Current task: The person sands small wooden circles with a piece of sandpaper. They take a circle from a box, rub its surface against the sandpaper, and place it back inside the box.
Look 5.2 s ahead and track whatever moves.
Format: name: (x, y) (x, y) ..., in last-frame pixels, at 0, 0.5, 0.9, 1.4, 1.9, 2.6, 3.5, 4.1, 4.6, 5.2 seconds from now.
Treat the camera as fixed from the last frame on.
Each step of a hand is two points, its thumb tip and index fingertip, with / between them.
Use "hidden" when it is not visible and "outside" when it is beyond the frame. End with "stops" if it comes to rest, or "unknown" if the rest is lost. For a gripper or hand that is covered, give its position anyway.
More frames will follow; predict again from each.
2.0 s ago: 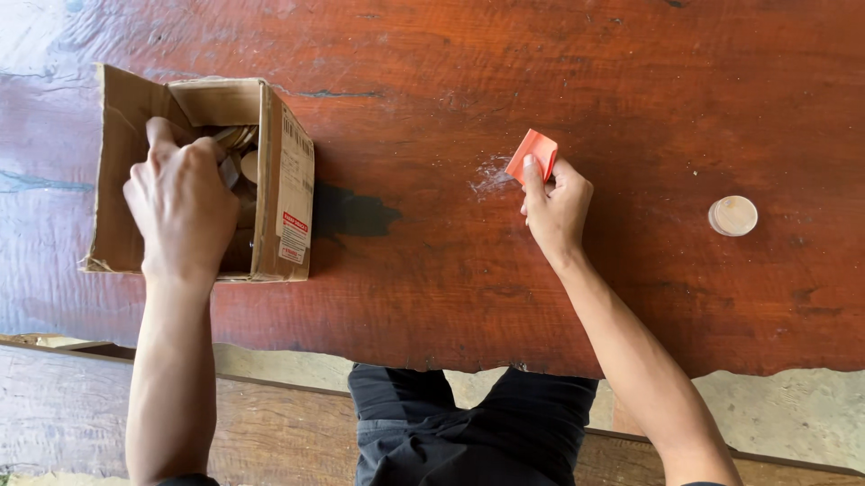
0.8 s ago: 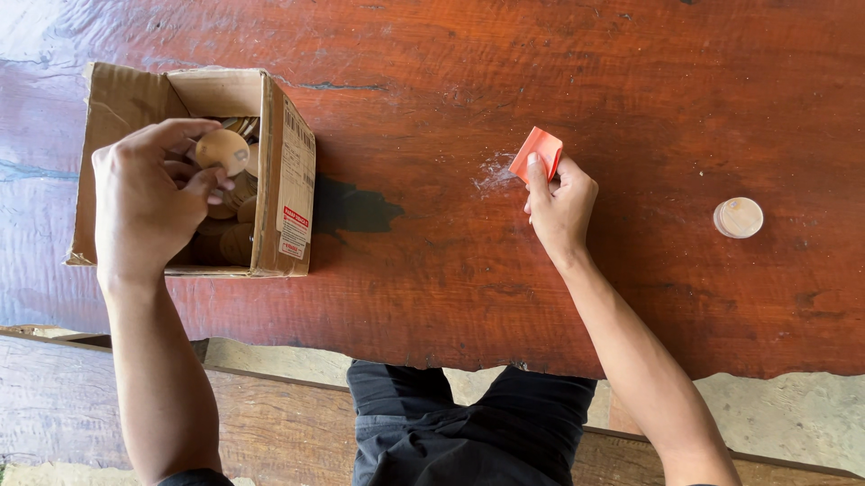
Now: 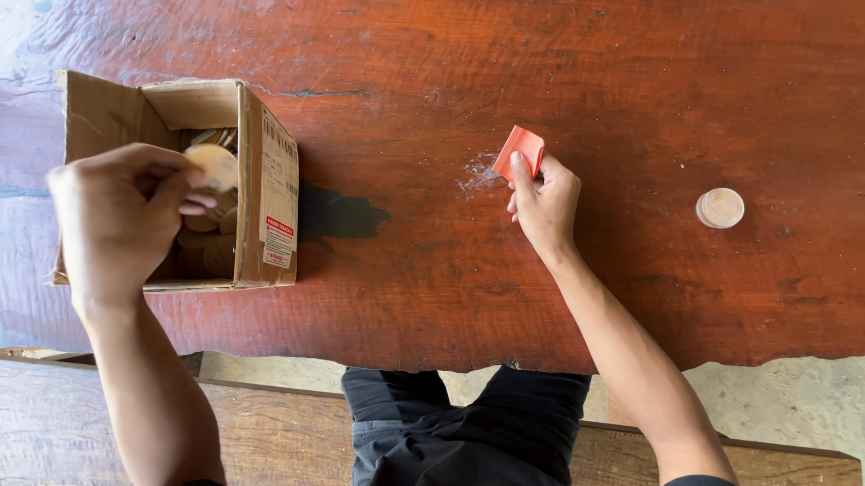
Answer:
folded orange sandpaper: (519, 153) (532, 156) (527, 159) (510, 192) (523, 183) (496, 197) (502, 193) (515, 190) (499, 197) (503, 192)
small wooden circle: (211, 167) (463, 183) (477, 176) (485, 184) (485, 180) stops
left hand: (193, 171)/(200, 176) (444, 190)/(443, 182) (470, 184)/(465, 183) stops
right hand: (517, 155)/(517, 184) (528, 154)/(530, 162) (526, 154)/(520, 163) (502, 188)/(507, 194) (509, 181)/(512, 198) (488, 189)/(493, 205) (492, 188)/(500, 212) (505, 187)/(510, 209) (494, 191)/(499, 206) (494, 186)/(501, 208)

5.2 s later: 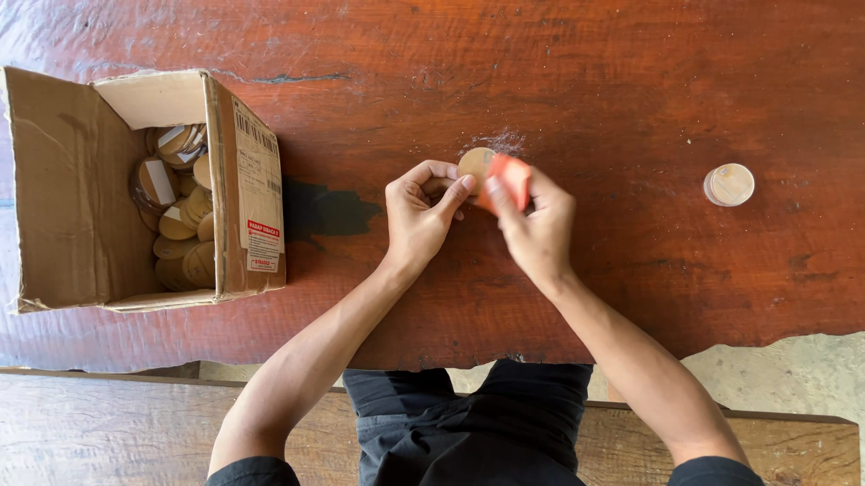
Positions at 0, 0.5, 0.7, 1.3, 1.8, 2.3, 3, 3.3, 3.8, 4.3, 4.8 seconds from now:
folded orange sandpaper: (504, 182) (520, 169) (496, 185) (522, 168) (525, 163) (512, 171) (525, 161) (503, 174) (519, 161) (520, 162) (506, 169)
right hand: (494, 176)/(503, 199) (504, 168)/(514, 195) (488, 178)/(505, 203) (501, 169)/(517, 192) (504, 164)/(525, 190) (495, 174)/(515, 199) (505, 167)/(524, 190) (493, 174)/(512, 196) (499, 166)/(522, 188) (504, 160)/(522, 178) (495, 166)/(515, 182)

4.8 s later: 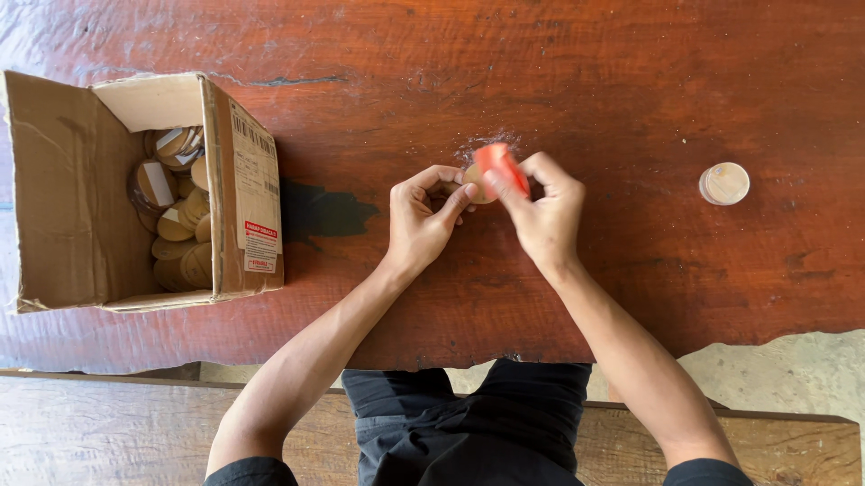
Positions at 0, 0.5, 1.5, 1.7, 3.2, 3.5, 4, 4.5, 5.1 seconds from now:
folded orange sandpaper: (500, 170) (491, 176) (510, 161) (489, 174) (484, 182) (490, 175) (483, 181) (501, 166) (490, 173)
small wooden circle: (478, 182) (481, 194) (488, 188) (485, 198) stops

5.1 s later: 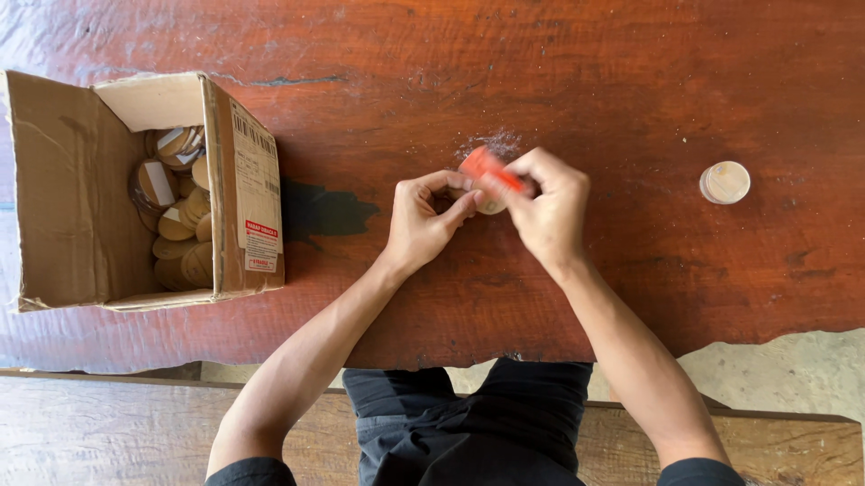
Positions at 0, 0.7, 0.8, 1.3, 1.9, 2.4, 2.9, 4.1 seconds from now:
folded orange sandpaper: (492, 171) (490, 176) (511, 162) (513, 163) (493, 178) (512, 168) stops
small wooden circle: (491, 201) (483, 196) (487, 183) (482, 182) (470, 177) (478, 175) stops
left hand: (487, 192)/(484, 191) (477, 187)/(474, 186) (476, 187)/(473, 186) (474, 185)/(469, 186) (470, 182)/(466, 182) stops
right hand: (487, 171)/(503, 172) (490, 172)/(506, 180) (501, 165)/(517, 176) (505, 161)/(520, 174) (494, 171)/(509, 186) (501, 169)/(513, 190) (500, 172)/(507, 196) (502, 176)/(507, 211)

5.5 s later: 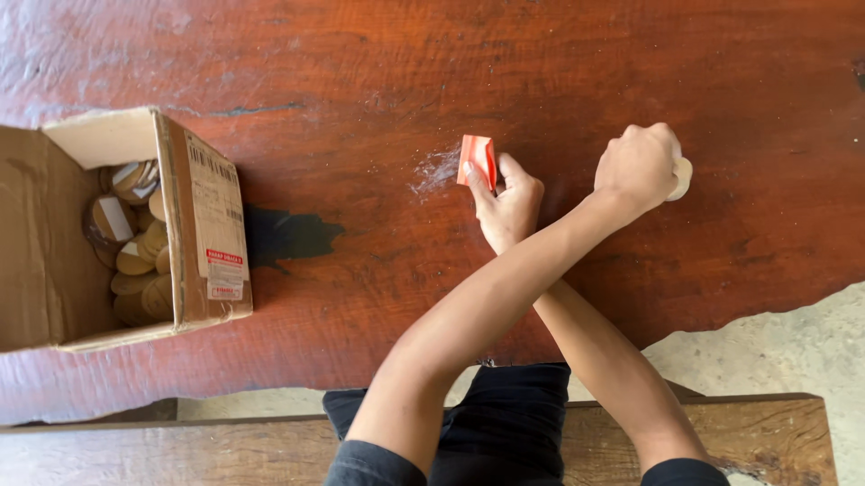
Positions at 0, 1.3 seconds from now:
small wooden circle: (679, 175) (657, 188)
left hand: (663, 173)/(670, 167) (91, 228)/(107, 226)

